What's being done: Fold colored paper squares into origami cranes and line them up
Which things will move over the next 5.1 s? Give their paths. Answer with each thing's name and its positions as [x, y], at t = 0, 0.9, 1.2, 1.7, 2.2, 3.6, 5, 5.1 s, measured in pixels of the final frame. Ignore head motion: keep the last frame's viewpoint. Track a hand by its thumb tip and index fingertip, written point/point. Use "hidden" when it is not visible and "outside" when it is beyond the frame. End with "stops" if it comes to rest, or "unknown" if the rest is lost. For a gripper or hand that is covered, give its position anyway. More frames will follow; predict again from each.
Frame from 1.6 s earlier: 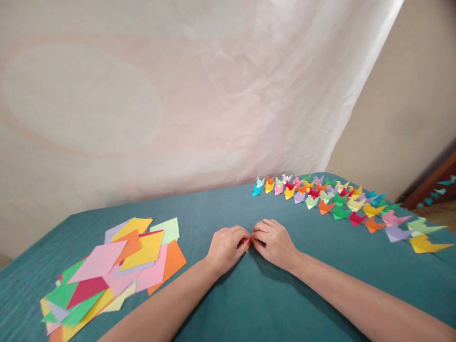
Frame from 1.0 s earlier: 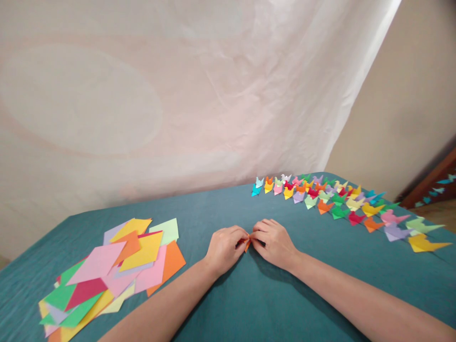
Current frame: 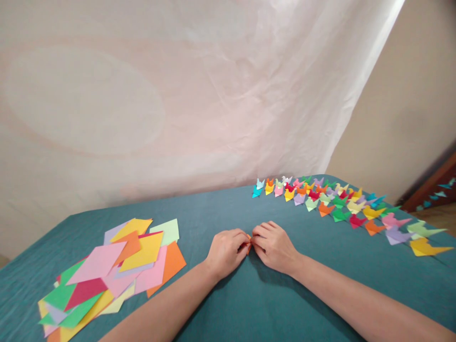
left hand: [248, 245]/[251, 246] [250, 246]/[256, 242] [249, 247]/[256, 241] [250, 248]/[255, 240] [246, 245]/[255, 242] [245, 245]/[258, 239] [255, 246]/[252, 231] [255, 247]/[252, 231]
right hand: [253, 242]/[253, 246] [259, 249]/[256, 248] [259, 249]/[258, 248] [259, 248]/[254, 248] [264, 244]/[258, 247] [256, 238]/[249, 235] stops

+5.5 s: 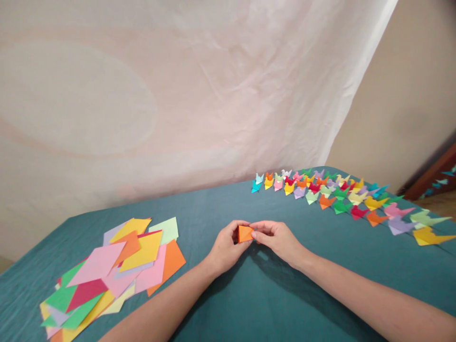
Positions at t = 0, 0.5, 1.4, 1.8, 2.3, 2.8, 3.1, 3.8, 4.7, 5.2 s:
left hand: [254, 241]/[251, 227] [250, 236]/[258, 237] [247, 240]/[254, 240] [245, 242]/[254, 241] [245, 244]/[257, 235] [246, 244]/[257, 236] [245, 245]/[256, 240] [242, 247]/[256, 241] [240, 243]/[255, 232] [245, 237]/[245, 229]
right hand: [252, 235]/[247, 229] [256, 228]/[251, 222] [253, 229]/[247, 226] [255, 227]/[248, 223] [264, 235]/[251, 236] [259, 238]/[253, 238] [259, 240]/[254, 243] [257, 249]/[252, 259] [255, 238]/[247, 237] [255, 233]/[247, 233]

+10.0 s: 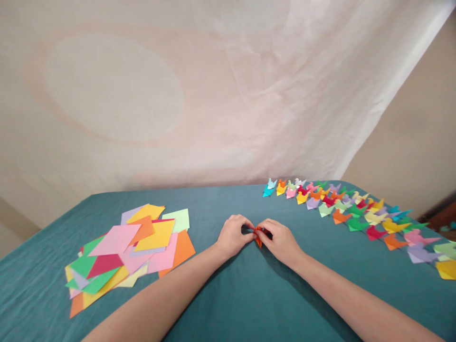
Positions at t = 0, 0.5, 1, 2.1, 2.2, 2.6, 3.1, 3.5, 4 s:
left hand: [255, 235]/[253, 230] [254, 233]/[256, 233] [254, 234]/[255, 236] [251, 236]/[255, 237] [249, 238]/[257, 236] [248, 236]/[261, 235] stops
right hand: [259, 231]/[256, 234] [260, 231]/[256, 234] [260, 238]/[257, 236] [260, 240]/[254, 240] [260, 240]/[255, 240] [263, 249]/[254, 245] [268, 239]/[253, 238] [266, 239]/[253, 236] [267, 242]/[256, 240]

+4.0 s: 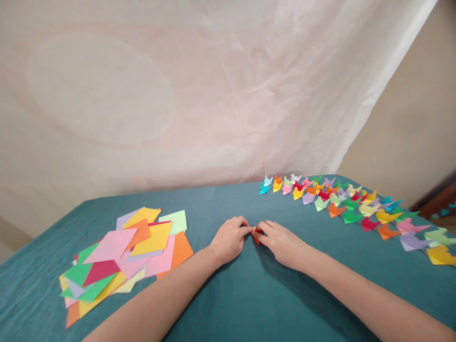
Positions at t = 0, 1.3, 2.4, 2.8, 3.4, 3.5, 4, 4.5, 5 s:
left hand: [243, 235]/[256, 232] [246, 236]/[257, 232] [247, 250]/[261, 244] [252, 247]/[258, 242] [250, 244]/[257, 239] [249, 244]/[258, 239] [247, 243]/[257, 240] [243, 237]/[250, 238] [246, 241]/[258, 238]
right hand: [264, 239]/[254, 237] [280, 252]/[257, 251] [276, 231]/[261, 232] [277, 233]/[260, 235] [276, 233]/[260, 233] [276, 232]/[260, 234] [268, 235]/[253, 232] [265, 238]/[252, 238] [264, 238]/[254, 235]

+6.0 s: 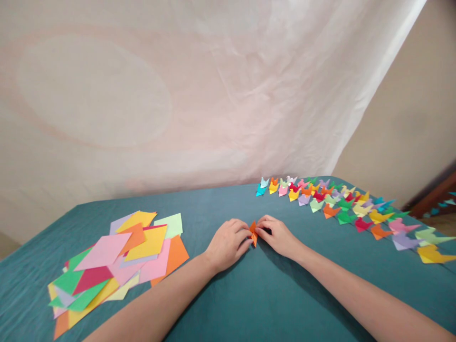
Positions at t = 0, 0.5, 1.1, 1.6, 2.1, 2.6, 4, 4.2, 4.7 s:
left hand: [252, 241]/[254, 238] [255, 246]/[257, 242] [256, 248]/[258, 243] [255, 251]/[257, 244] [257, 253]/[257, 243] [258, 257]/[255, 245] [254, 250]/[255, 248] [246, 241]/[249, 237] [248, 245]/[250, 234]
right hand: [257, 229]/[255, 235] [257, 229]/[258, 233] [256, 230]/[256, 230] [257, 231]/[251, 231] [258, 236]/[251, 235] [258, 238]/[250, 234] [261, 240]/[250, 233] [261, 240]/[254, 239] [264, 245]/[252, 234]

